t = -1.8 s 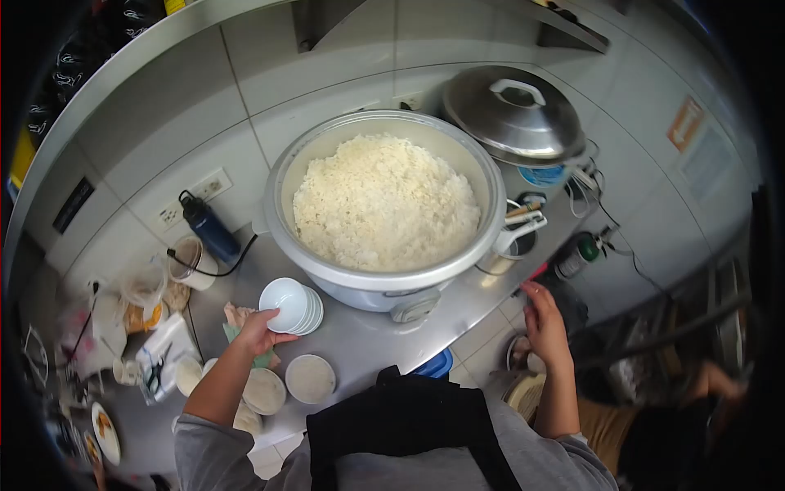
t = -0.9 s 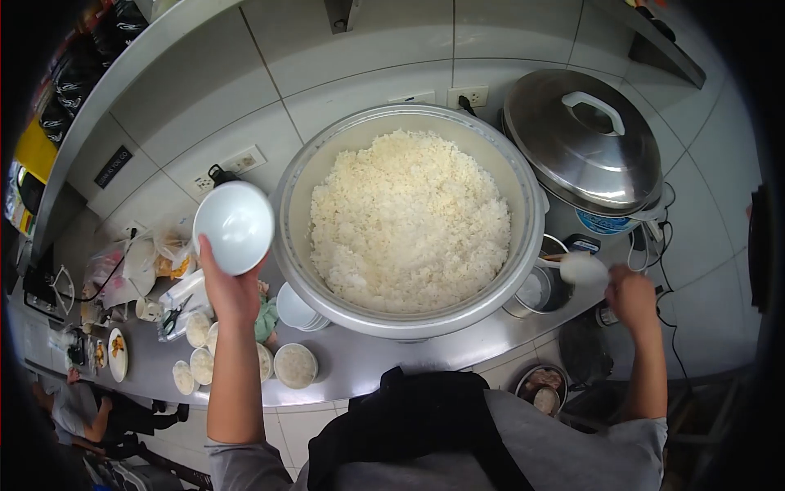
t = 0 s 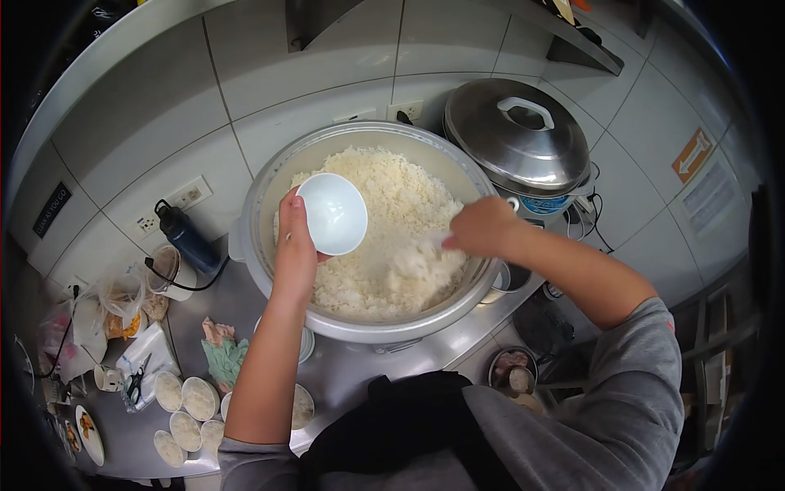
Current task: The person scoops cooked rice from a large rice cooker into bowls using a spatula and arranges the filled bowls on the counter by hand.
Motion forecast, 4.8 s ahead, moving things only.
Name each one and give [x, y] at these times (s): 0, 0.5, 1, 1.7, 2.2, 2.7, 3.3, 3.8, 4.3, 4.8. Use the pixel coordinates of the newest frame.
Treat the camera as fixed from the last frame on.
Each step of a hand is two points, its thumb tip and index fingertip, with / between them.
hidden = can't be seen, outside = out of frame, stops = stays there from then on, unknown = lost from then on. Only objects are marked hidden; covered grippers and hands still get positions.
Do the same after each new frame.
white plastic rice spatula: [429, 247] [436, 276] [406, 285] [384, 160] [389, 173] [394, 188] [372, 147] [379, 151] [359, 164] [394, 299]
small white bowl: [330, 214] [330, 216] [332, 222] [339, 221] [329, 214] [334, 219] [329, 208] [321, 208] [314, 207] [303, 206]
left hand: [293, 194]/[305, 189] [297, 196]/[306, 191] [312, 203]/[310, 193] [303, 198]/[331, 206] [287, 198]/[309, 196] [295, 196]/[310, 200] [282, 196]/[303, 189] [285, 195]/[292, 188] [274, 195]/[288, 190] [260, 192]/[273, 190]
right hand: [460, 242]/[469, 240] [449, 272]/[462, 263] [414, 285]/[435, 282] [411, 170]/[417, 163] [423, 277]/[435, 276] [422, 188]/[429, 190] [425, 171]/[393, 145] [406, 182]/[391, 175] [399, 186]/[381, 165] [420, 295]/[440, 287]

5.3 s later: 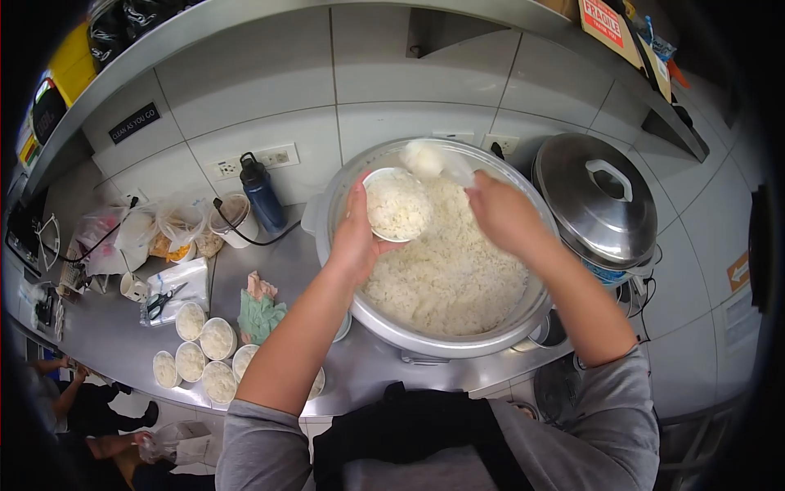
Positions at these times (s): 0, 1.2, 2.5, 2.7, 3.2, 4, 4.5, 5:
white plastic rice spatula: [446, 167] [438, 179] [449, 312] [446, 307] [464, 210] [454, 164] [490, 234] [501, 243]
small white bowl: [394, 205] [395, 209] [379, 198] [378, 195] [384, 201] [389, 203] [259, 289] [281, 282]
left hand: [357, 182]/[376, 177] [348, 182]/[389, 187] [330, 182]/[371, 182] [328, 184]/[368, 181] [336, 183]/[372, 179] [339, 191]/[383, 186] [204, 295]/[245, 270] [255, 273]/[273, 273]
right hand: [466, 197]/[469, 191] [464, 207]/[443, 184] [470, 307]/[485, 307] [461, 311]/[479, 307] [481, 227]/[491, 243] [466, 215]/[455, 180] [505, 269]/[503, 242] [508, 276]/[508, 253]

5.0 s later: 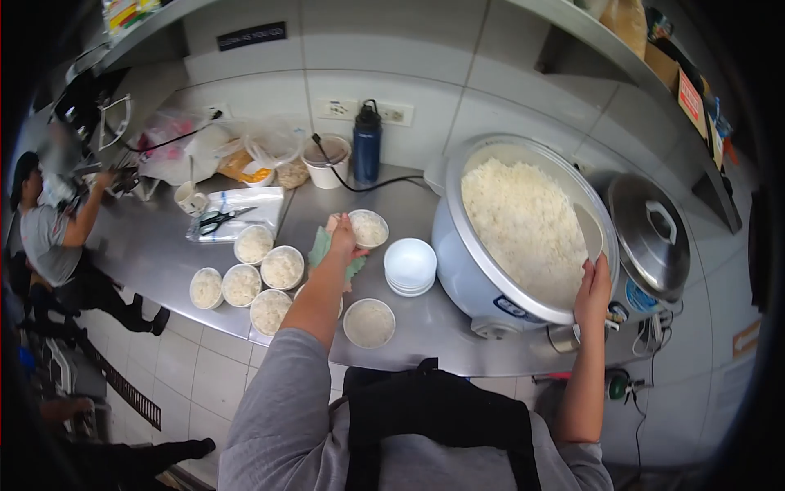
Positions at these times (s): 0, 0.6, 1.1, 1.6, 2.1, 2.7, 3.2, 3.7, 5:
white plastic rice spatula: [590, 236] [596, 238] [588, 247] [591, 250] [590, 243] [512, 237] [539, 276] [532, 203] [555, 256]
small white bowl: [410, 263] [411, 264] [417, 262] [416, 263] [417, 262] [390, 219] [553, 186] [536, 188] [531, 172]
left hand: [345, 212]/[358, 219] [412, 249]/[414, 242] [413, 253]/[417, 240] [409, 249]/[412, 236] [405, 232]/[402, 225] [366, 212]/[367, 204] [517, 150]/[516, 155] [504, 157]/[507, 175] [498, 149]/[498, 152]
right hand: [591, 263]/[593, 246] [592, 266]/[592, 256] [590, 271]/[587, 257] [591, 273]/[590, 257] [591, 270]/[589, 256] [527, 244]/[528, 249] [558, 278]/[558, 285] [542, 208]/[545, 217] [570, 258]/[578, 260]

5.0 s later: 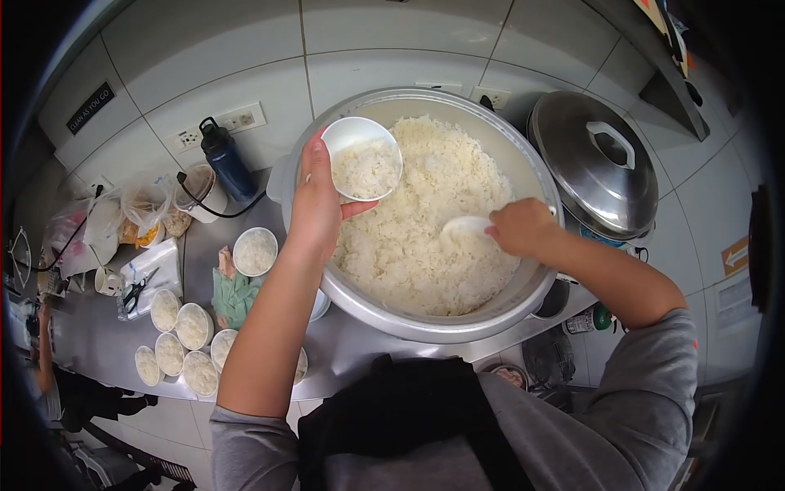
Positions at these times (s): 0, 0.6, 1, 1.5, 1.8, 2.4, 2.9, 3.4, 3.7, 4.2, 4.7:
white plastic rice spatula: [471, 228] [462, 277] [417, 116] [418, 142] [439, 109] [448, 247] [469, 179] [393, 156] [396, 156] [421, 131] [489, 195]
small white bowl: [361, 160] [366, 165] [380, 173] [374, 169] [380, 170] [379, 172] [375, 175] [378, 174] [374, 174] [373, 168] [366, 159]
left hand: [315, 138]/[336, 132] [327, 140]/[345, 134] [336, 149]/[359, 152] [330, 147]/[357, 145] [338, 145]/[358, 143] [321, 136]/[358, 144] [333, 141]/[359, 142] [327, 143]/[357, 143] [326, 143]/[357, 140] [320, 143]/[353, 134] [315, 142]/[350, 139]
right hand: [492, 227]/[505, 224] [477, 280]/[495, 278] [463, 139]/[467, 130] [465, 166]/[479, 161] [479, 138]/[489, 137] [473, 245]/[489, 246] [491, 211]/[506, 225] [474, 198]/[431, 142] [493, 192]/[431, 149] [469, 168]/[450, 130] [514, 193]/[515, 185]

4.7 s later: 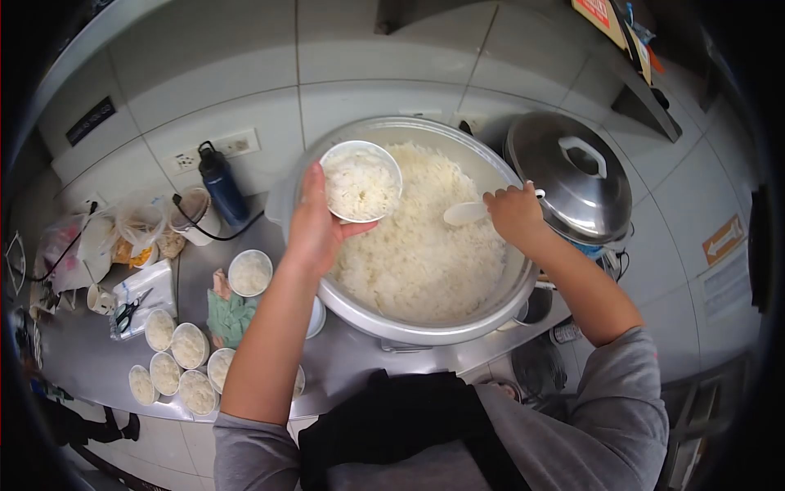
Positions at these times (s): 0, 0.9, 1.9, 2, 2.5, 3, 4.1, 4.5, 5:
white plastic rice spatula: [470, 212] [447, 150] [415, 179] [404, 158] [370, 168] [374, 166] [450, 224] [346, 282] [480, 203]
small white bowl: [359, 182] [361, 186] [372, 189] [371, 189] [367, 191] [365, 188] [368, 222] [315, 296] [171, 423]
left hand: [315, 165]/[344, 164] [311, 161]/[334, 158] [314, 165]/[341, 156] [316, 165]/[340, 156] [317, 164]/[341, 151] [313, 166]/[343, 156] [323, 292]/[323, 232] [240, 384]/[245, 312] [156, 449]/[153, 430]
right hand: [493, 209]/[493, 202] [467, 178]/[467, 185] [437, 196]/[420, 183] [425, 199]/[410, 188] [446, 185]/[414, 162] [440, 199]/[421, 173] [457, 283]/[464, 236] [424, 311]/[400, 269] [483, 251]/[488, 225]

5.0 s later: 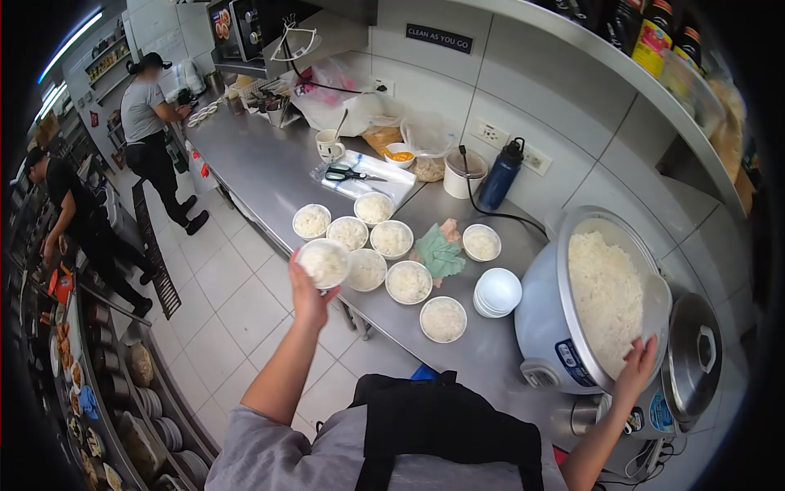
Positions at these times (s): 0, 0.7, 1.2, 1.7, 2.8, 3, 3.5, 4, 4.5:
white plastic rice spatula: [654, 313] [674, 343] [641, 276] [664, 323] [685, 346] [684, 349] [684, 345] [684, 355] [647, 301]
small white bowl: [324, 263] [322, 196] stops
left hand: [293, 261]/[301, 251] [287, 226]/[273, 225] [501, 284]/[502, 263] [498, 274]/[508, 271] [499, 281]/[504, 270] [492, 276]/[501, 269] [501, 281]/[504, 268] [496, 267]/[498, 263] [491, 279]/[494, 271]
right hand: [637, 342]/[647, 331] [653, 372]/[664, 368] [646, 300]/[650, 287] [661, 344]/[661, 337] [673, 364]/[670, 363] [673, 367]/[669, 365] [673, 364]/[668, 363] [672, 372]/[668, 372] [653, 323]/[653, 319]

